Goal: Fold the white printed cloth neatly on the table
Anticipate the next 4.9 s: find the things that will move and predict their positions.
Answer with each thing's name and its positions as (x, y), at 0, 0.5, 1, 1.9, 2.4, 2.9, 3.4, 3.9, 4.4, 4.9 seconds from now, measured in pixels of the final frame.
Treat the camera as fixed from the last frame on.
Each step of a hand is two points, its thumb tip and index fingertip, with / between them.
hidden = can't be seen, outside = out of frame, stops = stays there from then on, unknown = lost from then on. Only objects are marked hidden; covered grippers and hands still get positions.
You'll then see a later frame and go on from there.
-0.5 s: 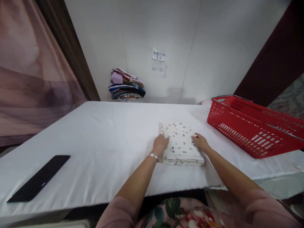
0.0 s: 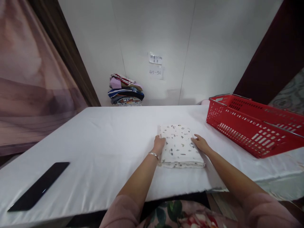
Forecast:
left hand: (166, 138)/(160, 135) (172, 132)/(171, 132) (170, 129)/(173, 132) (168, 134)/(165, 135) (169, 138)/(166, 138) (168, 148)/(168, 146) (165, 152)/(163, 151) (163, 154)/(161, 154) stops
right hand: (192, 138)/(194, 134) (193, 134)/(193, 132) (189, 130)/(190, 127) (177, 130)/(178, 126) (175, 132)/(175, 127) (165, 136)/(165, 132) (162, 140)/(161, 134) (163, 153)/(160, 145) (196, 152)/(197, 144) (193, 149)/(196, 142)

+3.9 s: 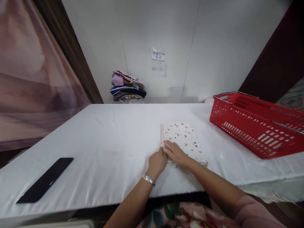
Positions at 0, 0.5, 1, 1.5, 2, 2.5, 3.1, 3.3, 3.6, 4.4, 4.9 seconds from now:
white printed cloth: (183, 143) (181, 144) (182, 145) (183, 145) (184, 146) (185, 146) (181, 132) (165, 136) (160, 138) (170, 143) (168, 145)
left hand: (165, 152)/(163, 152) (166, 152)/(163, 154) (166, 151)/(162, 152) (182, 174)/(182, 156) (177, 168)/(183, 153) (169, 163)/(176, 151) (163, 132)/(163, 120) (148, 128)/(147, 127) (142, 133)/(140, 133) (149, 144)/(146, 141) (146, 146)/(143, 142)
right hand: (165, 151)/(162, 143) (198, 151)/(200, 144) (195, 148)/(198, 141) (199, 152)/(201, 144) (203, 148)/(203, 141) (206, 151)/(202, 145) (203, 113)/(197, 109) (180, 116)/(179, 110) (184, 138)/(185, 132) (188, 142)/(192, 136) (192, 153)/(193, 145)

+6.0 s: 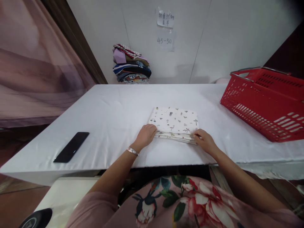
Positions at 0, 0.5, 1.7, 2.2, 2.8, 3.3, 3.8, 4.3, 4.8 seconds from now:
left hand: (157, 131)/(157, 132) (163, 132)/(166, 134) (171, 132)/(172, 132) (168, 135)/(170, 137) (164, 136)/(167, 135) (146, 133)/(147, 133) (149, 130)/(147, 134) (147, 130)/(145, 127) (154, 129)/(151, 127)
right hand: (194, 135)/(193, 138) (194, 134)/(192, 136) (190, 135)/(188, 137) (190, 139)/(187, 140) (190, 141)/(185, 140) (189, 143)/(185, 140) (189, 143)/(185, 139) (191, 139)/(188, 137) (194, 129)/(198, 120)

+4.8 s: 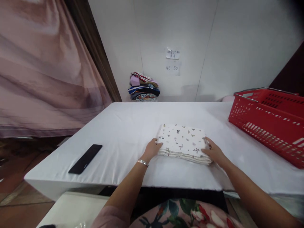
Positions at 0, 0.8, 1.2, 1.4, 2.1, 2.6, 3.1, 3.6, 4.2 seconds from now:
white printed cloth: (183, 142) (186, 146) (186, 146) (186, 144) (186, 145) (176, 146) stops
left hand: (163, 145)/(159, 142) (168, 153)/(163, 146) (168, 144)/(164, 140) (168, 145)/(164, 140) (171, 144)/(162, 139) (157, 137)/(151, 132) (154, 141)/(150, 133) (153, 132)/(149, 127) (160, 148)/(154, 145)
right hand: (204, 147)/(207, 137) (190, 146)/(188, 140) (191, 145)/(191, 139) (200, 143)/(200, 137) (203, 144)/(202, 137) (199, 153)/(198, 143) (190, 135)/(190, 129) (193, 143)/(196, 145) (192, 141)/(194, 143)

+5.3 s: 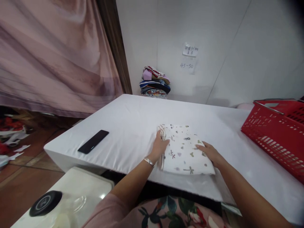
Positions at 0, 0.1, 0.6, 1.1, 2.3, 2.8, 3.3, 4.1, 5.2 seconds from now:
white printed cloth: (185, 149) (185, 146) (186, 136) (186, 136) (182, 136) stops
left hand: (169, 140)/(161, 130) (169, 134)/(161, 124) (175, 128)/(165, 124) (173, 137)/(166, 132) (168, 133)/(169, 136) (168, 135)/(168, 133) (170, 135)/(172, 136) (171, 134)/(172, 140) (168, 135)/(170, 139)
right hand: (196, 145)/(194, 143) (198, 142)/(196, 140) (201, 138)/(206, 135) (201, 148)/(204, 140) (175, 125)/(175, 127) (176, 125)/(176, 125) (175, 125)/(174, 125) (175, 125)/(173, 123) (173, 122)/(174, 119)

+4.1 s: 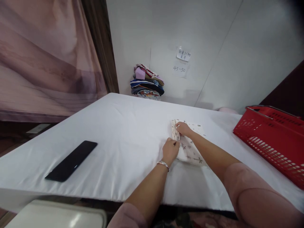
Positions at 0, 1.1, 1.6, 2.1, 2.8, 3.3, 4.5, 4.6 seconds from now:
right hand: (178, 130)/(175, 127) (176, 126)/(176, 123) (177, 127)/(174, 125) (178, 123)/(175, 118) (174, 121)/(171, 119) (175, 122)/(170, 120) (178, 120)/(173, 117) (177, 120)/(172, 117)

